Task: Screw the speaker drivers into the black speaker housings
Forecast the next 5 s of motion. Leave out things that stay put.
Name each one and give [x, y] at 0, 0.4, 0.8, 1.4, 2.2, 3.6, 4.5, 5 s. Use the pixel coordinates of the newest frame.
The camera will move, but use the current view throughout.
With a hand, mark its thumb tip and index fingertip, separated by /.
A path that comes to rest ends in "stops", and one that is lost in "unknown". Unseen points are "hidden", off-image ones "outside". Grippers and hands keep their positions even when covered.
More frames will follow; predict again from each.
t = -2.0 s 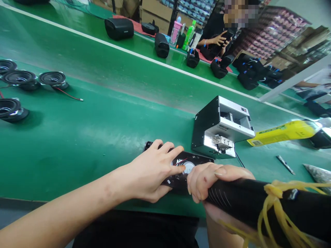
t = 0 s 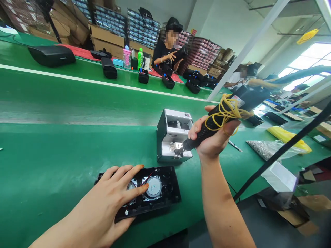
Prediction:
black electric screwdriver with yellow rubber bands: [228, 116] [233, 116] [233, 117] [234, 120] [222, 169] [178, 191] [228, 174] [238, 113]
black speaker housing with two drivers: [140, 190] [139, 189] [139, 190] [139, 191] [140, 191] [138, 192] [139, 193] [145, 196]
left hand: [124, 207]/[149, 186] [124, 207]/[149, 185] [123, 207]/[148, 185] [128, 209]/[148, 187] [122, 218]/[137, 196] [124, 216]/[136, 200] [114, 212]/[130, 188] [124, 216]/[132, 197]
right hand: [242, 118]/[205, 110] [253, 121]/[209, 115] [252, 121]/[210, 112] [257, 125]/[209, 117] [277, 165]/[221, 133] [166, 203]/[143, 178] [241, 178]/[203, 146] [256, 118]/[212, 111]

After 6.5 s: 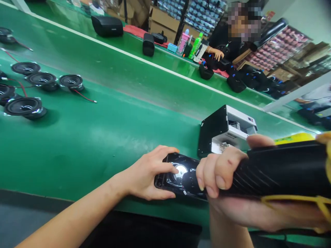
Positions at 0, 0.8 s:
black electric screwdriver with yellow rubber bands: [269, 175] [247, 164]

